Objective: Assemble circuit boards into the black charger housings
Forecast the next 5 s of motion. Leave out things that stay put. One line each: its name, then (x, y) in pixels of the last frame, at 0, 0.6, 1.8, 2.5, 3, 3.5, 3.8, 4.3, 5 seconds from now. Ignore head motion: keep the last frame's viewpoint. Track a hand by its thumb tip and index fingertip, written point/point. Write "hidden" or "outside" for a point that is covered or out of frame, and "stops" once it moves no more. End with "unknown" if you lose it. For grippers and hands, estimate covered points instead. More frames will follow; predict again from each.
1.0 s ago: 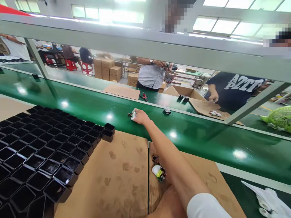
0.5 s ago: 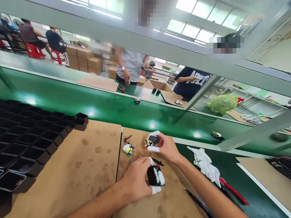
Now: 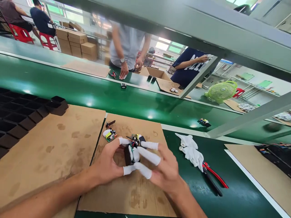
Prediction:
black charger housing with board inside: (131, 155) (132, 147) (129, 149) (130, 149) (129, 148) (130, 150) (132, 150) (129, 160) (129, 163)
left hand: (135, 166)/(132, 149) (131, 160)/(123, 138) (129, 152)/(129, 141) (133, 153)/(127, 144) (131, 151)/(128, 142) (128, 158)/(131, 139) (130, 158)/(130, 138) (127, 159)/(135, 152) (132, 175)/(137, 158)
right hand: (142, 158)/(140, 147) (139, 150)/(141, 141) (130, 164)/(128, 140) (131, 161)/(130, 142) (129, 160)/(132, 140) (127, 164)/(142, 138) (133, 159)/(147, 139) (128, 176)/(131, 148) (120, 180)/(125, 153)

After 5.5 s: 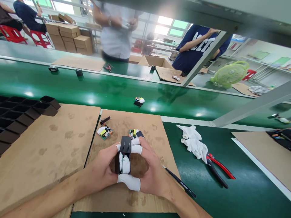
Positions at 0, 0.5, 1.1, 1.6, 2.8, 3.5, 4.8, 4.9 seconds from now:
black charger housing with board inside: (124, 162) (123, 164) (122, 163) (121, 163) (122, 162) (117, 146) (133, 142) (134, 141)
circuit board with black plug cap: (139, 101) (139, 101) (139, 101) (139, 101) (139, 101) (139, 101) (83, 95) (88, 107)
left hand: (130, 174)/(131, 159) (125, 174)/(129, 160) (123, 166)/(128, 158) (125, 163)/(129, 154) (132, 170)/(129, 153) (129, 156)/(122, 146) unknown
right hand: (114, 182)/(119, 152) (116, 181)/(120, 153) (117, 180)/(123, 149) (125, 170)/(123, 146) (128, 161)/(125, 147) (137, 144)/(137, 133) (80, 98)/(82, 93) (85, 110)/(88, 104)

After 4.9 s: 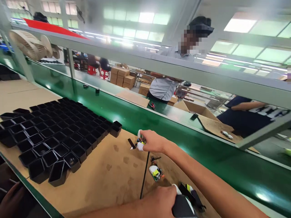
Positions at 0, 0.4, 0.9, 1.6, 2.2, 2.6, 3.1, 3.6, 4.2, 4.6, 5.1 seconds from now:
black charger housing with board inside: (184, 207) (182, 217) (175, 211) (189, 214) outside (189, 216) (178, 210) outside outside outside outside
circuit board with black plug cap: (139, 143) (138, 169) (140, 175) stops
left hand: outside/(179, 203) outside/(185, 212) outside/(170, 194) outside/(181, 207) outside/(182, 209) outside/(178, 205) outside/(167, 196) unknown
right hand: (138, 145)/(140, 141) (148, 173)/(145, 163) outside/(190, 206) outside/(184, 202) outside/(185, 208) outside/(184, 205) outside/(183, 205) outside outside outside outside

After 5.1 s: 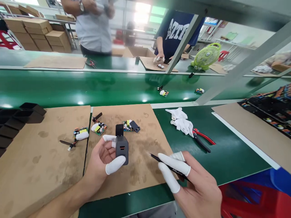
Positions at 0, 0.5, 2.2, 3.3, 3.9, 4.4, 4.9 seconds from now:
black tweezers: (169, 167) (137, 159) hidden (131, 152) hidden hidden (141, 161)
left hand: (126, 154)/(118, 142) (126, 162)/(112, 141) (128, 164)/(113, 144) (125, 161)/(108, 139) (125, 164)/(110, 140) (128, 161)/(114, 142) (128, 159)/(115, 143)
right hand: (163, 163)/(156, 155) (144, 159)/(135, 159) unknown

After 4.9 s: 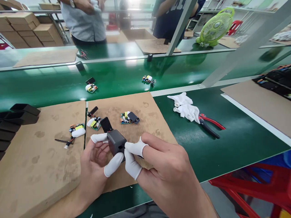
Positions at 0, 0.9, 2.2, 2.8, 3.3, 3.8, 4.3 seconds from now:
black charger housing with board inside: (117, 144) (115, 142) (118, 141) (120, 138) (119, 141) (121, 135) (124, 151)
black tweezers: (139, 156) hidden (161, 135) (164, 139) stops
left hand: (126, 153)/(111, 137) (125, 153)/(108, 136) (121, 147)/(110, 131) (122, 140)/(115, 128) (109, 155)/(111, 146) (89, 167)/(101, 156) (91, 169)/(103, 156)
right hand: (133, 149)/(143, 174) (131, 147)/(138, 172) (159, 133)/(154, 131) (123, 155)/(124, 131) (120, 146)/(121, 134) (123, 143)/(112, 133) (133, 161)/(120, 153)

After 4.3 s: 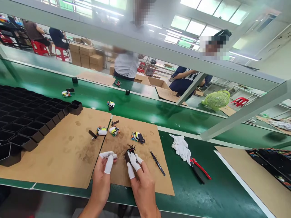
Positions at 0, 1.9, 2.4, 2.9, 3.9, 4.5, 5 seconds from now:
black charger housing with board inside: (130, 156) hidden hidden hidden (145, 169) (150, 171) (153, 163)
circuit board with black plug cap: (111, 105) (95, 100) (106, 111) (101, 117) (99, 119) (97, 117) (127, 159)
left hand: (112, 156)/(112, 156) (99, 97)/(96, 93) (109, 112)/(107, 109) (100, 121)/(103, 117) (99, 122)/(100, 117) (98, 120)/(97, 115) (119, 163)/(125, 158)

